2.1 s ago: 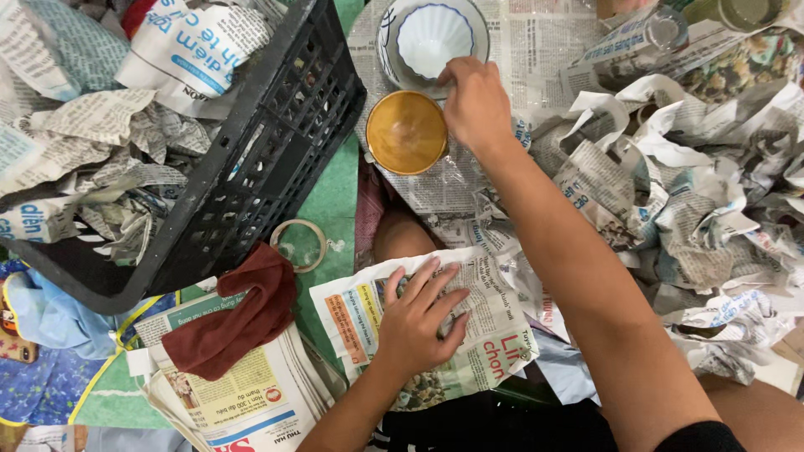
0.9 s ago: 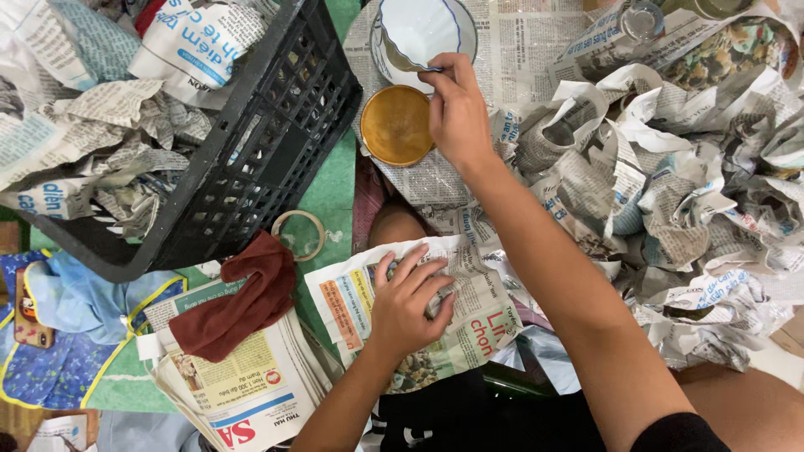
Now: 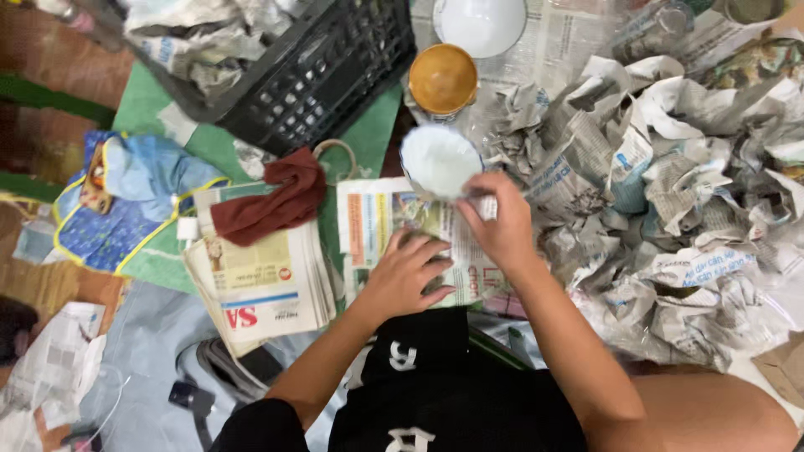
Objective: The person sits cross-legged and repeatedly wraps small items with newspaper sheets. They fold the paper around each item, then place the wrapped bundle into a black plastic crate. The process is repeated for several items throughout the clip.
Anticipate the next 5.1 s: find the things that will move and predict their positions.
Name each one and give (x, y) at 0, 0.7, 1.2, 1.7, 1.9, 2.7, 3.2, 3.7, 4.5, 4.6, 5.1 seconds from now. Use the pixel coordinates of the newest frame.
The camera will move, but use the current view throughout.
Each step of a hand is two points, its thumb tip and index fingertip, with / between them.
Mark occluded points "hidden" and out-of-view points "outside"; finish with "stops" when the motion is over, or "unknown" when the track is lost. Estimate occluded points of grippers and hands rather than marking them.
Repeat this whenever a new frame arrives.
small scalloped white bowl with blue rim: (441, 162) (427, 242) (437, 245) (439, 245) (441, 246) hidden hidden hidden hidden hidden hidden
newspaper sheet with red headline and color photos: (421, 245) (424, 233) (459, 246) (455, 244) (457, 243) (419, 262) (432, 257) (430, 267) (424, 255) (419, 256) (426, 249)
left hand: (449, 286)/(447, 260) (364, 212)/(360, 205) (421, 272)/(418, 247) (426, 272)/(419, 248) (428, 271)/(419, 251) (425, 218)/(436, 183) (429, 220)/(440, 208) (432, 227)/(451, 216) (392, 282)/(384, 257) (392, 303)/(382, 289) (436, 292)/(429, 265)
right hand: (456, 198)/(468, 185) (456, 276)/(446, 268) (488, 248)/(512, 218) (485, 241)/(495, 201) (504, 208)/(505, 201) (436, 263)/(431, 244) (482, 274)/(487, 263) (433, 306)/(428, 261) (450, 285)/(420, 246) (451, 290)/(419, 246) (439, 286)/(429, 261)

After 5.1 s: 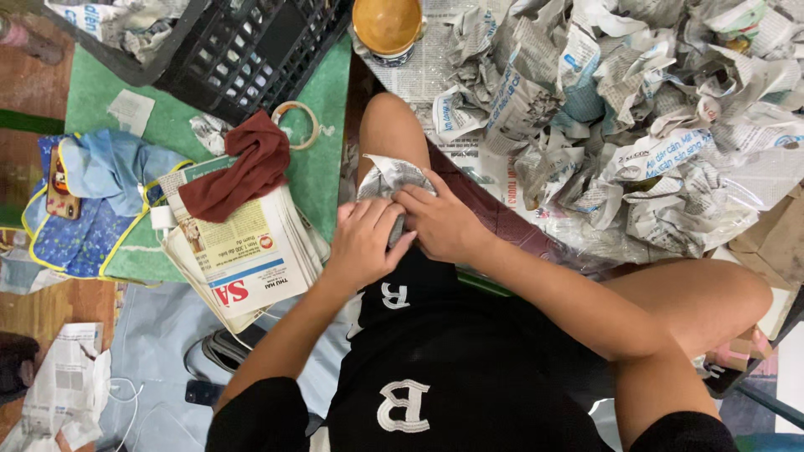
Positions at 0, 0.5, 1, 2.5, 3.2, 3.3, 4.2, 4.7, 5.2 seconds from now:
newspaper sheet with red headline and color photos: (392, 195) (398, 197) (399, 196) outside outside stops
left hand: (410, 236)/(398, 211) (385, 230)/(389, 220) (400, 236)/(385, 226) outside outside outside (212, 31)/(215, 25) outside outside
right hand: (415, 235)/(401, 212) (438, 240)/(403, 212) (432, 227)/(417, 218) (524, 145)/(528, 100) (485, 161)/(483, 123) (474, 170)/(468, 134) (333, 228)/(319, 193) (338, 237)/(324, 204) (334, 241)/(320, 210)

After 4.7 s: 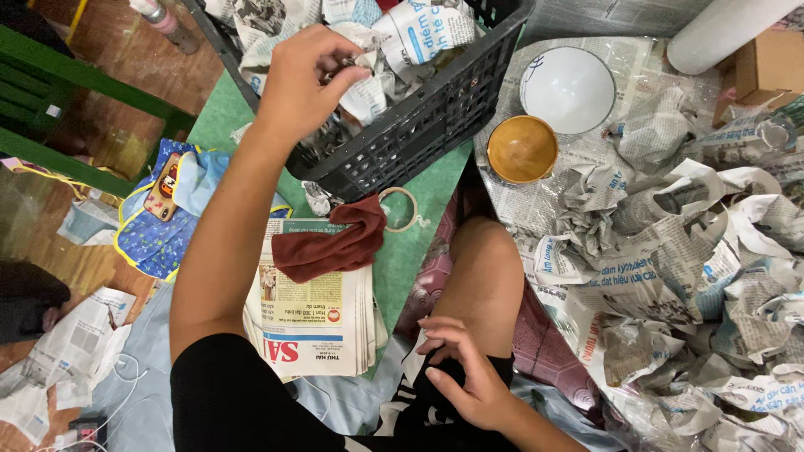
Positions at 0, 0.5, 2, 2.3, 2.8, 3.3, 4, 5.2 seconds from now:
crumpled newspaper piece with blue print: (364, 85) (365, 94) (396, 77) (405, 55) (387, 46) outside (639, 354) (579, 396)
left hand: (365, 76)/(353, 59) (357, 83)/(361, 77) (387, 98)/(379, 91) (382, 49)/(373, 45) (369, 25)/(345, 5) outside (626, 376)/(626, 348) (562, 372)/(577, 351)
right hand: (431, 373)/(429, 336) (426, 376)/(423, 341) (419, 374)/(416, 338) (422, 378)/(419, 341) (430, 373)/(429, 338) (469, 359)/(475, 323) (610, 375)/(633, 347) (612, 398)/(603, 385)

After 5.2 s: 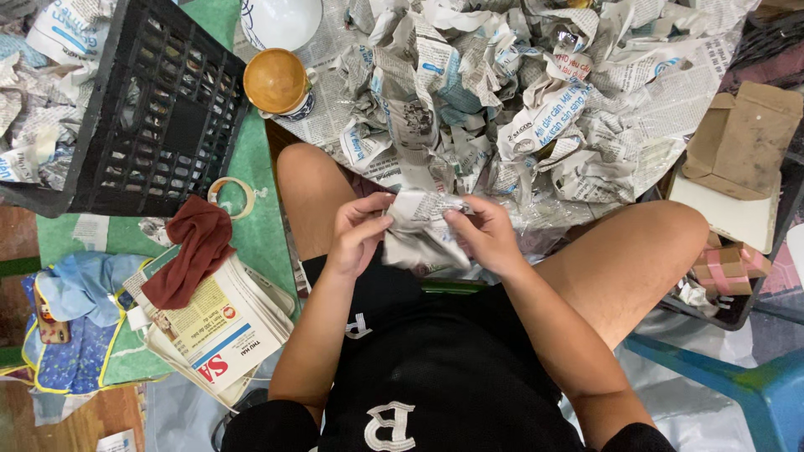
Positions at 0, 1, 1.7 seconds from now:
crumpled newspaper piece with blue print: (425, 231) (407, 188) (410, 195)
left hand: (389, 221)/(394, 198) (355, 189)/(359, 184) (381, 216)/(383, 207)
right hand: (451, 215)/(444, 211) (462, 200)/(478, 171) (482, 208)/(486, 202)

